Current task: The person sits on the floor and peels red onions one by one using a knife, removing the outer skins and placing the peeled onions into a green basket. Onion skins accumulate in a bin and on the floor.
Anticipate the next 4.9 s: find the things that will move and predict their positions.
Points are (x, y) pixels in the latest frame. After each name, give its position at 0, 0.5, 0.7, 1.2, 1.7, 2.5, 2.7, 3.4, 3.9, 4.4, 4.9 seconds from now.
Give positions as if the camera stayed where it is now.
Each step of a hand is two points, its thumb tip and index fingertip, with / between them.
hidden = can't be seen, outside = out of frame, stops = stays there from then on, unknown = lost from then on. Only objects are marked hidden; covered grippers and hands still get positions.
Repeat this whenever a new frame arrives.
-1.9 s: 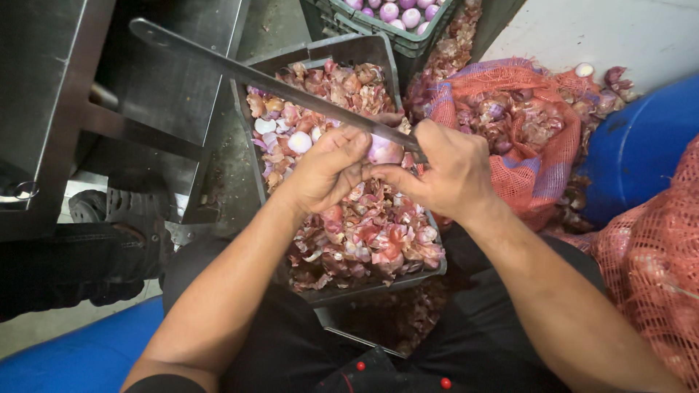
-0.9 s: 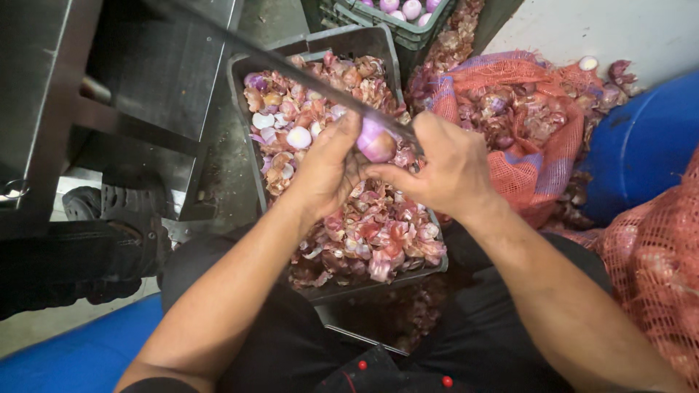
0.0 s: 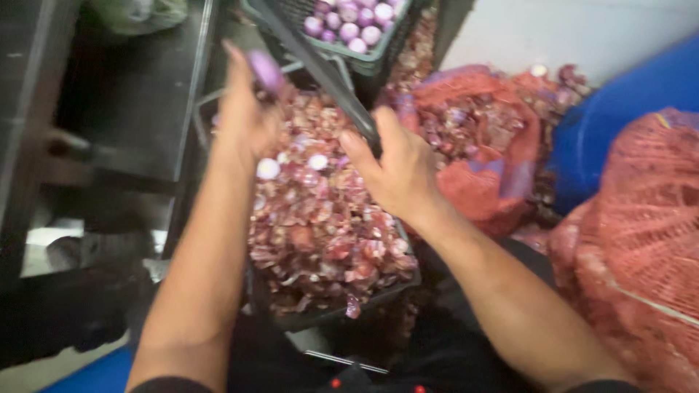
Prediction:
long knife: (322, 71) (372, 51) (366, 76) (388, 59) (410, 43) (282, 95) (287, 111) (306, 96) (277, 101) (335, 99) (351, 98)
red onion: hidden hidden hidden hidden (358, 139) (307, 158) (304, 160) (328, 169) (260, 132) (325, 158) (330, 157)
left hand: (220, 42)/(255, 42) (458, 135)/(446, 135) (460, 150)/(448, 149) (466, 143)/(459, 139) (347, 140)/(338, 105) (307, 160)/(311, 134) (307, 158)/(312, 138) (296, 166)/(330, 146) (281, 155)/(244, 113) (305, 163)/(310, 132) (309, 156)/(302, 138)
right hand: (342, 140)/(370, 137) (393, 85)/(395, 105) (371, 97)/(372, 101) (370, 93)/(369, 92) (409, 83)/(406, 93) (341, 156)/(353, 169) (340, 166)/(351, 172) (330, 182)/(332, 170) (326, 187)/(335, 174) (326, 185)/(338, 148) (326, 180)/(346, 140)

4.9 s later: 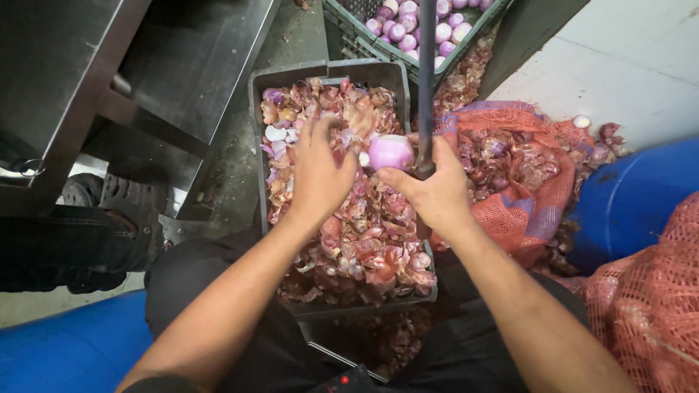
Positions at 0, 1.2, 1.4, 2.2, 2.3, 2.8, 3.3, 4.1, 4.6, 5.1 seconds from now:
long knife: (426, 104) (475, 94) (477, 94) (315, 134) (308, 148) (323, 113) (289, 221) (360, 108) (339, 117) (280, 197)
red onion: (390, 153) (376, 153) (372, 153) (364, 173) (364, 171) (365, 168) (348, 149) (356, 167) (346, 160) (327, 141)
left hand: (367, 149)/(361, 132) (354, 145)/(370, 134) (350, 144)/(370, 133) (358, 140)/(377, 152) (356, 139)/(374, 152) (358, 133)/(377, 152) (323, 117)/(349, 130) (348, 135)/(371, 147) (336, 128)/(356, 134) (301, 118)/(333, 126)
right hand: (383, 173)/(407, 141) (429, 135)/(442, 142) (438, 131)/(452, 137) (365, 196)/(410, 177) (366, 196)/(412, 184) (373, 194)/(412, 181) (363, 223)/(387, 212) (394, 169)/(386, 188) (379, 182)/(378, 210) (361, 200)/(371, 235)

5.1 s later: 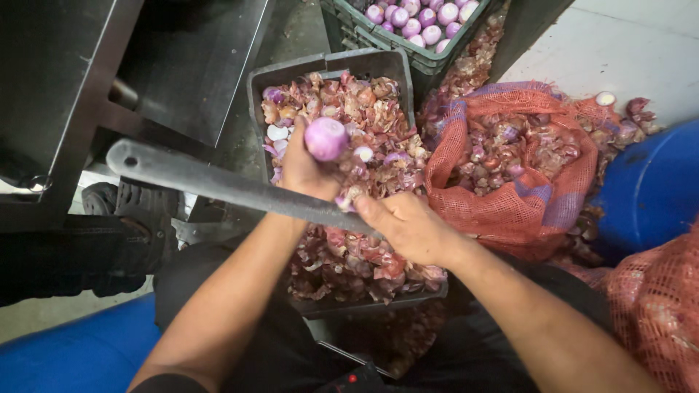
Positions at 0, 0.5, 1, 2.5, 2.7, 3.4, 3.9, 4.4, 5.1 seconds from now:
long knife: (278, 201) (323, 103) (408, 138) (340, 161) (399, 170) (391, 190) (405, 169) (345, 166) (355, 146)
red onion: (325, 139) (380, 40) hidden hidden hidden hidden hidden hidden hidden
large red onion: hidden hidden hidden (337, 199) (359, 198) (360, 222) (359, 216) (271, 164) (339, 198)
left hand: (298, 116)/(331, 123) (334, 54)/(379, 62) (497, 239)/(493, 217) (312, 163)/(336, 175) (328, 176)/(344, 175) (363, 232)/(357, 195) (364, 232)/(354, 189) (253, 163)/(270, 144) (343, 205)/(350, 175)
right hand: (362, 201)/(374, 235) (387, 194)/(393, 179) (405, 170)/(426, 172) (341, 223)/(360, 189) (370, 221)/(375, 203) (370, 258)/(381, 217) (390, 234)/(392, 219) (366, 231)/(373, 225) (380, 208)/(380, 218)

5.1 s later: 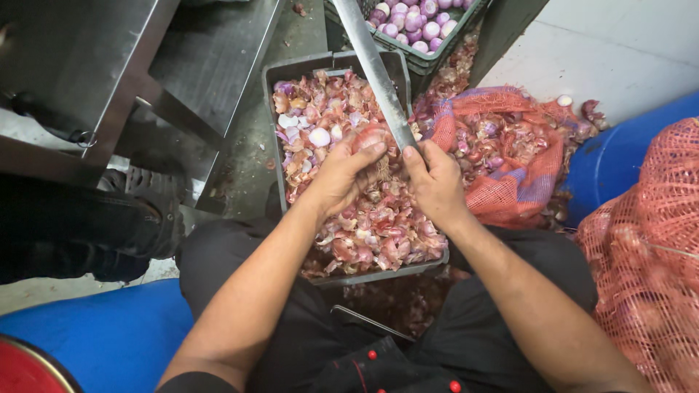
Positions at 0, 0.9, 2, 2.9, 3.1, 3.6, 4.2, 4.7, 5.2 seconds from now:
long knife: (388, 98) (355, 117) (375, 122) (421, 103) (402, 175) (460, 95) (370, 99) (371, 98) (350, 110)
large red onion: (372, 144) (378, 155) (358, 120) (366, 161) (368, 174) (395, 154) (365, 158) stops
left hand: (378, 146)/(380, 127) (385, 158)/(382, 140) (342, 116)/(355, 106) (346, 139)/(397, 155) (356, 154)/(395, 174) (382, 144)/(391, 126) (347, 120)/(380, 134) (351, 118)/(386, 135) (350, 120)/(381, 132)
right hand: (408, 150)/(406, 162) (383, 181)/(409, 172) (379, 171)/(386, 186) (386, 183)/(398, 163) (367, 203)/(386, 184) (423, 134)/(432, 137) (405, 156)/(404, 173) (402, 156)/(403, 174) (391, 171)/(393, 189)

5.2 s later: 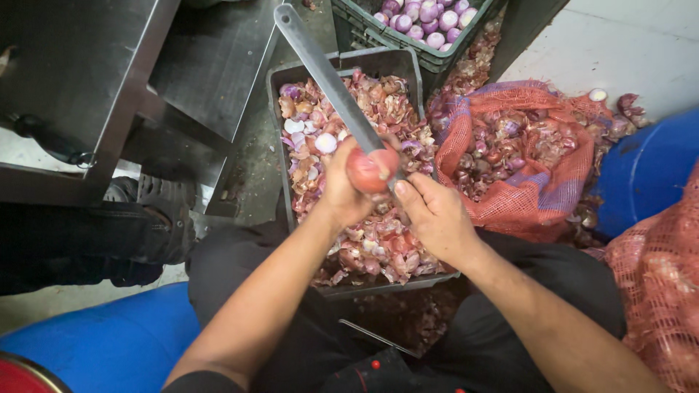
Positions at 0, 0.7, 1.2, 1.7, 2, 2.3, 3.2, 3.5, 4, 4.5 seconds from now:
long knife: (355, 120) (352, 129) (387, 93) (406, 86) (402, 87) (389, 98) (395, 104) (393, 104) (362, 133) (305, 225)
large red onion: (371, 168) (316, 118) (352, 126) (395, 145) (397, 157) (397, 172) (385, 165) (388, 162) (388, 170) (375, 130)
left hand: (356, 131)/(389, 143) (276, 101)/(318, 94) (376, 145)/(354, 100) (396, 167)/(396, 122) (406, 189)/(406, 133) (406, 202)/(409, 145) (398, 197)/(401, 139) (396, 197)/(399, 133) (352, 170)/(402, 140) (361, 145)/(371, 113)
right hand: (400, 186)/(403, 204) (396, 191)/(397, 180) (421, 163)/(421, 139) (427, 158)/(430, 160) (432, 159)/(434, 167) (429, 160)/(436, 175) (417, 171)/(420, 171) (418, 175)/(433, 169) (397, 193)/(425, 186) (374, 231)/(406, 219)

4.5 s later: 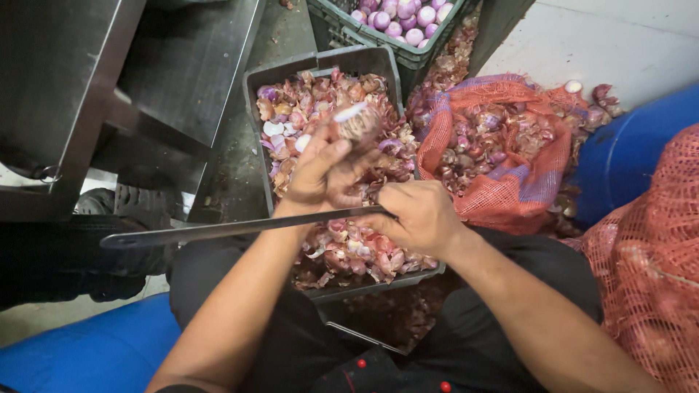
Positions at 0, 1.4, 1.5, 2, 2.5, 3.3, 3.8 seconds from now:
long knife: (289, 221) (321, 171) (346, 130) (321, 183) hidden hidden hidden
large red onion: (355, 123) (364, 148) (364, 153) (375, 147) (385, 162) (380, 153) (379, 164)
left hand: (342, 139)/(351, 106) (367, 186)/(362, 117) (366, 189)/(362, 117) (377, 192)/(369, 120) (385, 199)/(378, 135) (384, 197)/(370, 125) (381, 196)/(373, 133)
right hand: (358, 224)/(390, 211) (384, 199)/(419, 187) (385, 196)/(423, 177) (381, 193)/(418, 186) (376, 194)/(417, 183) (380, 207)/(417, 196) (382, 193)/(427, 164)

